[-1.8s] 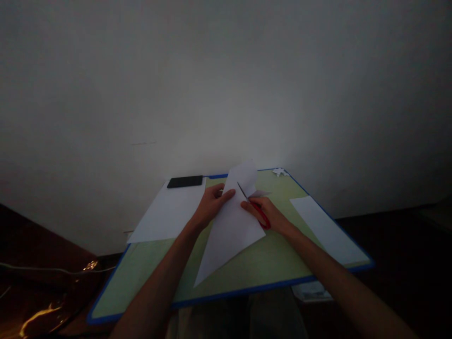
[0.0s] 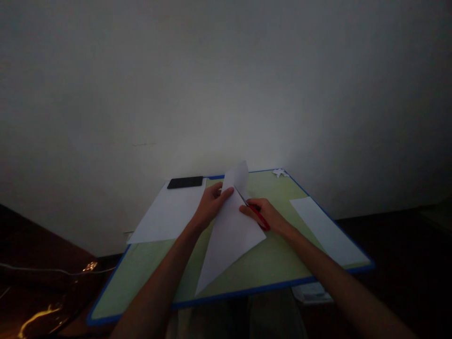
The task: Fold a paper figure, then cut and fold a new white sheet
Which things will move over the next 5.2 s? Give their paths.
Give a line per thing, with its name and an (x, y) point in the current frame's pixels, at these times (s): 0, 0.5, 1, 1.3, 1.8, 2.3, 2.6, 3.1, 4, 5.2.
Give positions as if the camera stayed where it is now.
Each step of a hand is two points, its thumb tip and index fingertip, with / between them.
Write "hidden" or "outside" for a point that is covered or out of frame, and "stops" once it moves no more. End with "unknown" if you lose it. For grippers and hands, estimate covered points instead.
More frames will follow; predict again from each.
creased white paper sheet: (230, 232) (230, 233) (230, 236) (231, 236) (234, 236) (233, 239) (233, 241) (234, 243) stops
left hand: (235, 190)/(234, 190) (235, 189)/(235, 190) (237, 193)/(237, 195) (238, 192)/(237, 195) (239, 193)/(238, 195) (242, 197)/(241, 199) (243, 198)/(242, 201) (243, 194)/(241, 201) stops

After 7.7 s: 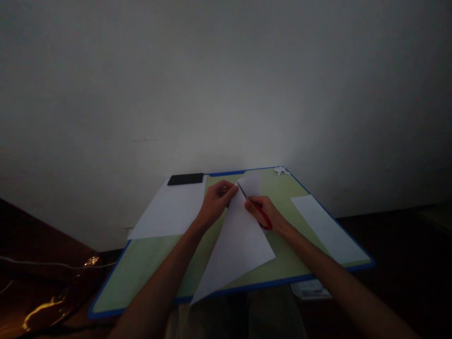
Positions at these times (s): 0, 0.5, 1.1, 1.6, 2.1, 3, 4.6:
red-handled scissors: (254, 206) (254, 207) (255, 207) (255, 207) (255, 208) (256, 203) (248, 184)
creased white paper sheet: (235, 245) (237, 248) (236, 249) (236, 249) (237, 249) (237, 250) (224, 237)
left hand: (239, 188)/(235, 193) (241, 190)/(236, 196) (241, 190)/(236, 196) (242, 190)/(236, 197) (242, 190)/(236, 197) (241, 190)/(236, 196) (222, 187)/(221, 192)
right hand: (240, 205)/(251, 215) (240, 204)/(249, 214) (242, 202)/(247, 214) (241, 202)/(246, 214) (240, 202)/(245, 213) (243, 197)/(253, 209) (253, 188)/(253, 192)

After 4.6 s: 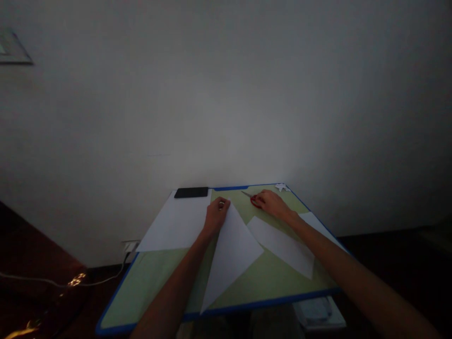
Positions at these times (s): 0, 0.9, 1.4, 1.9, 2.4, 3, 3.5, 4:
red-handled scissors: (254, 199) (266, 198) stops
creased white paper sheet: (231, 250) (231, 250) (230, 250) (230, 248) (230, 248) (232, 249) (233, 240) (227, 219)
white paper strip: (282, 246) (285, 246) (288, 242) (336, 234) (329, 239) (330, 241) (329, 246) (329, 246)
left hand: (230, 201)/(229, 206) (231, 200)/(229, 204) (232, 200)/(229, 203) (232, 199)/(229, 202) (232, 200)/(230, 203) (233, 199)/(230, 203) (225, 191)/(225, 196) (226, 199)/(222, 203)
right hand: (258, 203)/(258, 207) (277, 244)/(277, 231) (279, 230)/(285, 231) (328, 219)/(327, 221) (321, 224)/(323, 225) (322, 221)/(324, 219) (240, 212)/(240, 211) (253, 195)/(249, 199)

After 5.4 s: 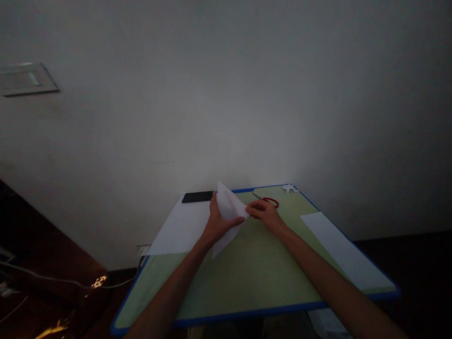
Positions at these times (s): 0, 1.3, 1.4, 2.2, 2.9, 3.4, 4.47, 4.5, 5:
creased white paper sheet: (229, 214) (231, 200) (231, 200) (235, 212) (242, 213) (248, 201) (225, 211) (225, 212) (230, 219)
right hand: (246, 209)/(247, 209) (263, 196)/(264, 193) (263, 196)/(263, 193) (254, 205)/(254, 199) (257, 205)/(257, 196) (262, 198)/(264, 193) (248, 231)/(236, 202) (247, 233)/(237, 202) (235, 219)/(237, 205)

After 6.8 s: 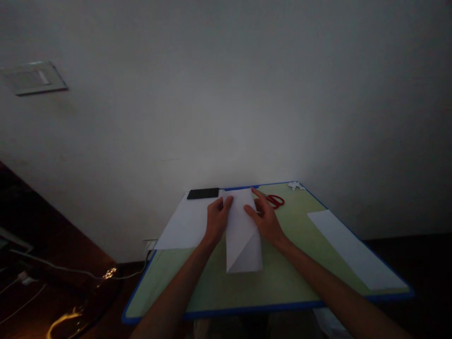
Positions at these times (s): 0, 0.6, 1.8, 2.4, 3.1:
left hand: (232, 197)/(233, 204) (232, 197)/(228, 194) (232, 197)/(228, 193) (232, 197)/(229, 193) (232, 197)/(231, 197)

